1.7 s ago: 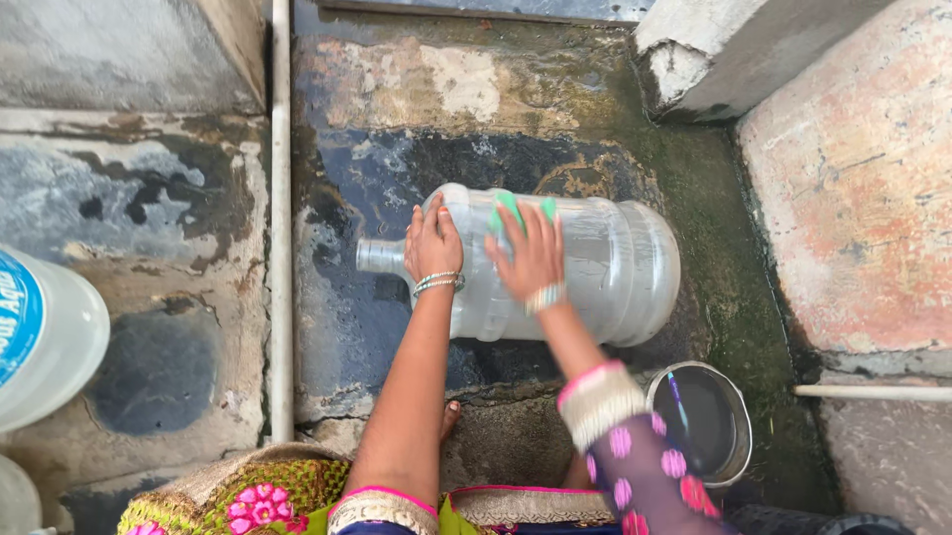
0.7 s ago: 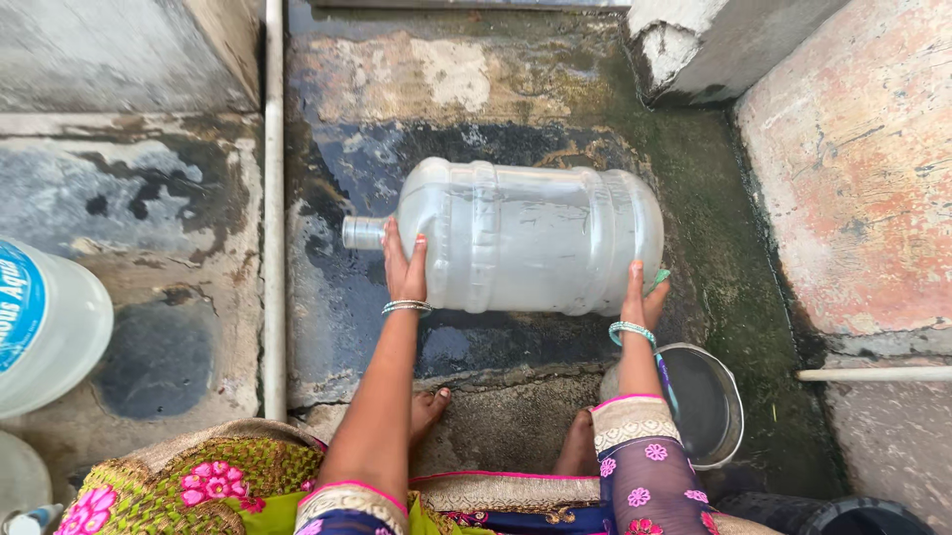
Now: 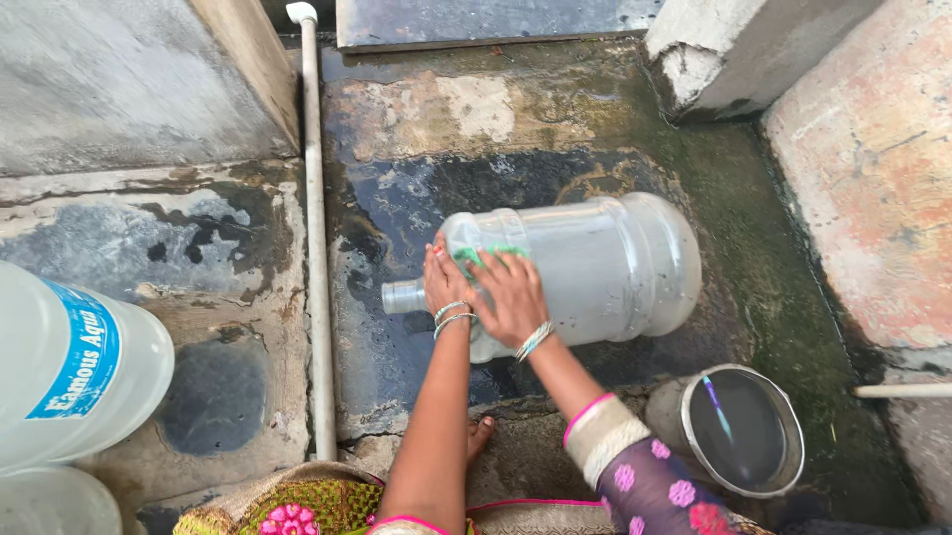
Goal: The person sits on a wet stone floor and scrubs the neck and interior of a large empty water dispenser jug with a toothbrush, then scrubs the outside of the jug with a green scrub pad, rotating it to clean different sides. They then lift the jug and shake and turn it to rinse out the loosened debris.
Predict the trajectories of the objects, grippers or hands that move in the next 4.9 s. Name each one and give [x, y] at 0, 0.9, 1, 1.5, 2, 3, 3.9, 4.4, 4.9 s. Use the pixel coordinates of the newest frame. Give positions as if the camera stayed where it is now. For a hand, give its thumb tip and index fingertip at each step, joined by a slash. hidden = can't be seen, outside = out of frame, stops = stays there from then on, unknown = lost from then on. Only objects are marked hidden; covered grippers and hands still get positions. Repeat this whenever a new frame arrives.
large clear unlabeled water jug: [562, 278] [546, 272] [551, 270] [548, 255] [553, 274] [562, 276] [553, 265] [539, 267] [551, 278]
green scrub pad: [488, 262] [666, 254] [621, 277] [697, 284] [692, 260] [513, 262] [662, 277] [603, 267] [545, 257]
left hand: [439, 235]/[440, 215] [430, 233]/[429, 220] [427, 229]/[427, 214] [429, 211]/[413, 180] [439, 218]/[405, 212] [447, 229]/[435, 222] [430, 202]/[416, 197] [427, 246]/[396, 234] [446, 217]/[415, 219]
right hand: [460, 277]/[459, 251] [628, 264]/[658, 234] [571, 295]/[611, 265] [647, 276]/[699, 262] [646, 237]/[688, 250] [488, 293]/[475, 254] [597, 289]/[647, 252] [640, 245]/[659, 250] [508, 305]/[537, 257]

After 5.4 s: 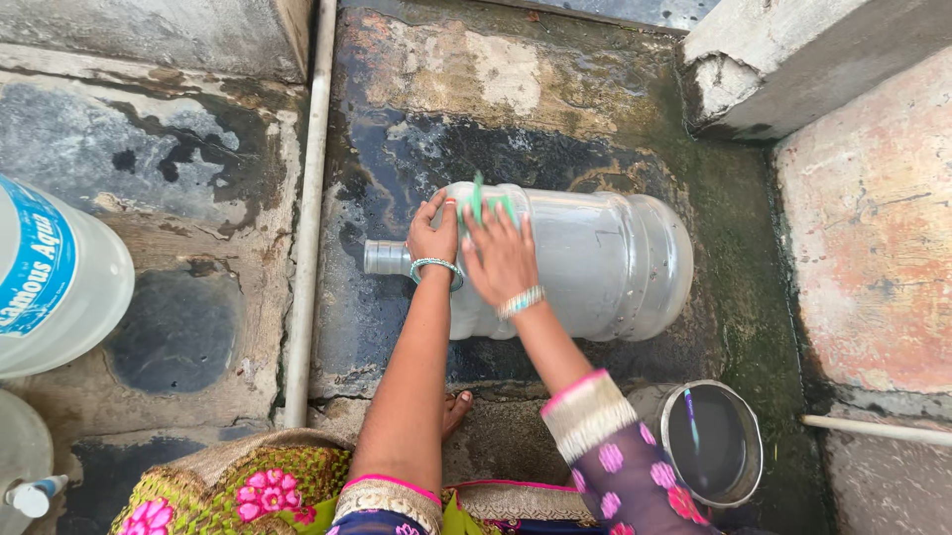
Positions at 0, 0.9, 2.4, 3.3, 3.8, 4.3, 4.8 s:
large clear unlabeled water jug: [553, 265] [547, 255] [550, 265] [549, 263] [539, 258] [529, 249] [530, 264]
green scrub pad: [489, 208] [485, 291] [480, 264] [540, 258] [461, 305] [567, 278] [678, 250]
left hand: [453, 184]/[444, 171] [439, 172]/[429, 165] [449, 189]/[418, 180] [445, 187]/[431, 178] [427, 175]/[412, 175] [393, 186]/[386, 181] [452, 200]/[388, 190]
right hand: [462, 244]/[463, 206] [452, 327]/[469, 281] [452, 300]/[464, 254] [514, 296]/[529, 257] [428, 342]/[446, 292] [622, 281]/[650, 263] [635, 227]/[680, 229]

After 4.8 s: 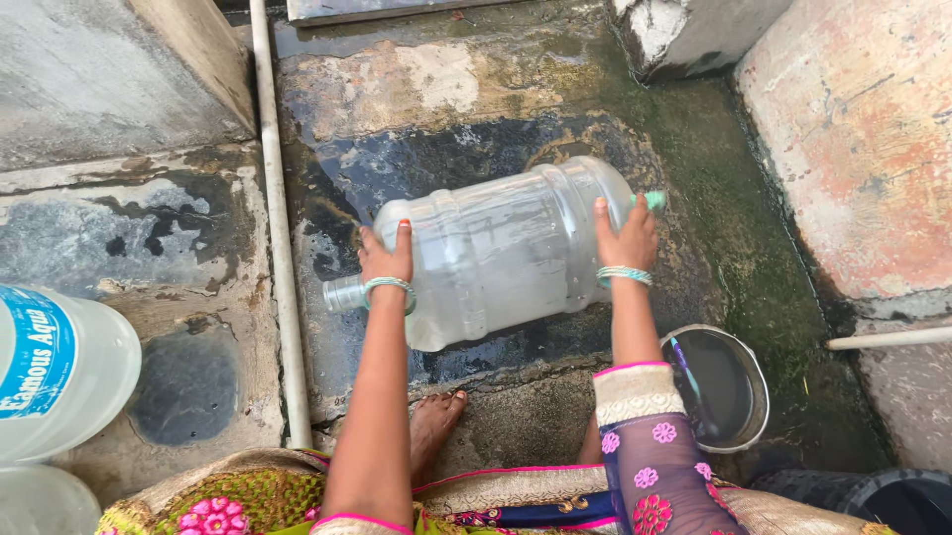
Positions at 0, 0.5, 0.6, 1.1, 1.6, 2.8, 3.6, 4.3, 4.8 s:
large clear unlabeled water jug: [503, 253] [516, 245] [516, 246] [525, 243] [522, 238] [512, 239] [519, 261] [693, 85] [587, 209]
green scrub pad: [647, 202] [482, 235] [561, 200] [425, 189] [477, 324] [534, 269] [578, 313] stops
left hand: [409, 210]/[353, 215] [397, 198]/[371, 203] [401, 197]/[374, 203] [403, 197]/[380, 201] [391, 190]/[382, 194] [384, 191]/[368, 196] [352, 286]/[359, 298] [359, 96]/[408, 107] [350, 162]/[368, 197]
right hand: [597, 190]/[647, 181] [469, 272]/[477, 227] [531, 224]/[553, 185] [406, 201]/[413, 158] [455, 354]/[463, 326] [487, 296]/[521, 253] [629, 208]/[656, 213] outside [778, 194]/[790, 209]

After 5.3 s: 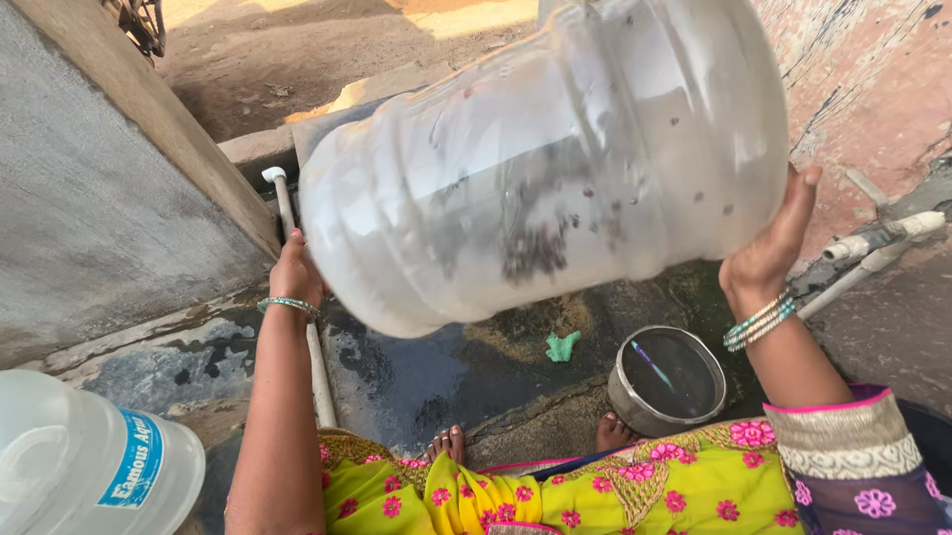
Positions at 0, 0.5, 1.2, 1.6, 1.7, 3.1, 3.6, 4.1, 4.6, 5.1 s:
large clear unlabeled water jug: [543, 163] [521, 301] [544, 229] [552, 282] [548, 178] [573, 187] [527, 332] [573, 180] [524, 335] [542, 151]
left hand: [296, 209]/[326, 209] [341, 252]/[346, 287] [301, 207]/[342, 236] [369, 247]/[368, 270] [322, 207]/[317, 198] [291, 209]/[288, 209] [359, 270]/[348, 313] [286, 206]/[277, 204] [354, 267]/[341, 319] [248, 212]/[248, 205]
right hand: [811, 183]/[758, 147] [641, 245]/[639, 268] [760, 198]/[723, 193] [687, 232]/[682, 236] [752, 198]/[736, 167] [780, 204]/[734, 173] [650, 259]/[637, 262] [814, 192]/[757, 155] [650, 259]/[628, 272] [806, 193]/[752, 163]

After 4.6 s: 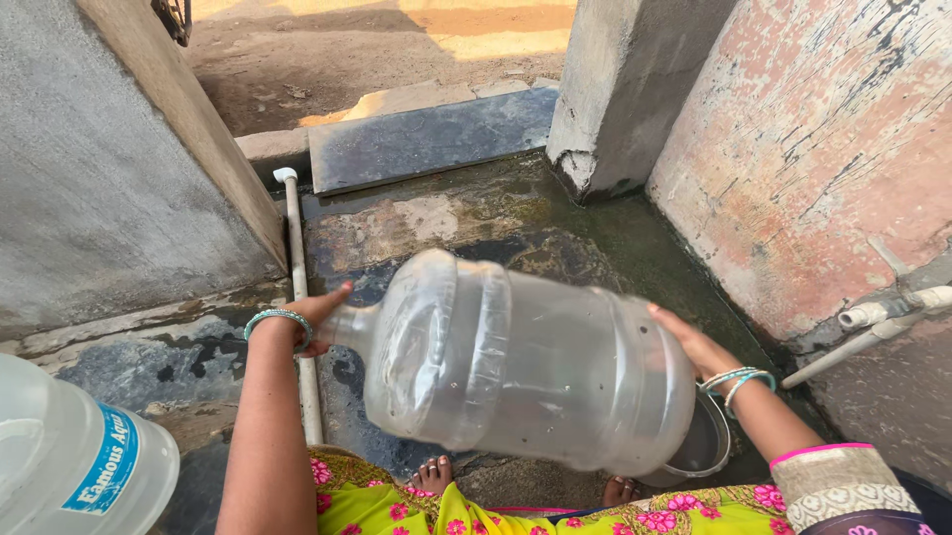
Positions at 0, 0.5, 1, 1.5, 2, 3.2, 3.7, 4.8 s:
large clear unlabeled water jug: [525, 366] [569, 185] [524, 326] [562, 184] [546, 255] [530, 281] [542, 233] [532, 292]
left hand: [360, 279]/[340, 330] [263, 213]/[263, 206] [335, 251]/[339, 306] [284, 227]/[286, 213] [312, 230]/[333, 257] [309, 235]/[336, 286] [304, 246]/[323, 245] [329, 260]/[337, 295]
right hand: [659, 301]/[634, 311] [827, 256]/[774, 219] [706, 275]/[647, 305] [823, 264]/[791, 214] [769, 270]/[717, 253] [734, 270]/[677, 270] [739, 285]/[743, 237] [682, 297]/[693, 288]

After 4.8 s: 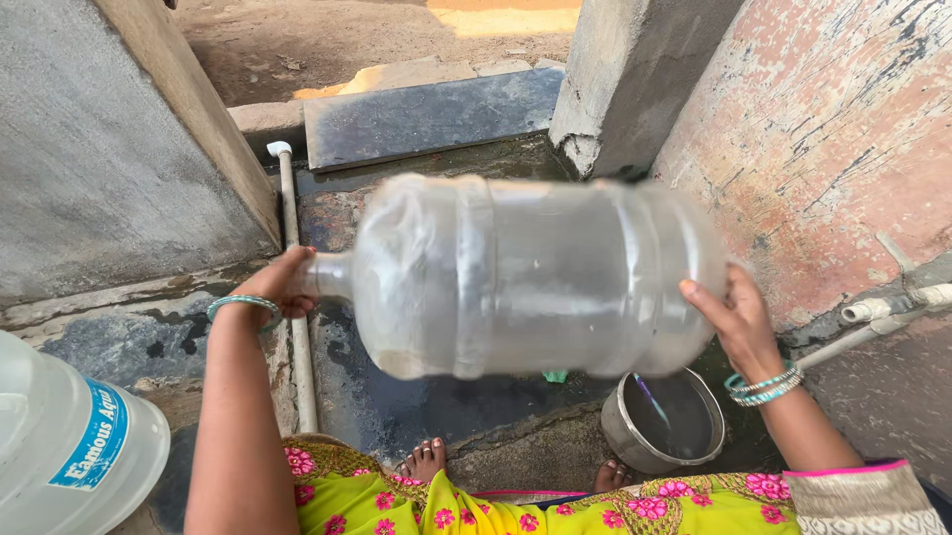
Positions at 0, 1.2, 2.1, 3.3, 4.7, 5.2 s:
large clear unlabeled water jug: [533, 276] [526, 264] [505, 353] [518, 352] [539, 289] [582, 239]
left hand: [326, 237]/[333, 273] [310, 219]/[320, 245] [331, 254]/[311, 307] [351, 261]/[338, 301] [340, 238]/[333, 249] [244, 199]/[250, 204]
right hand: [683, 286]/[693, 277] [691, 290]/[687, 263] [647, 300]/[630, 306] [652, 297]/[638, 298] [689, 283]/[681, 278] [776, 283]/[732, 244]

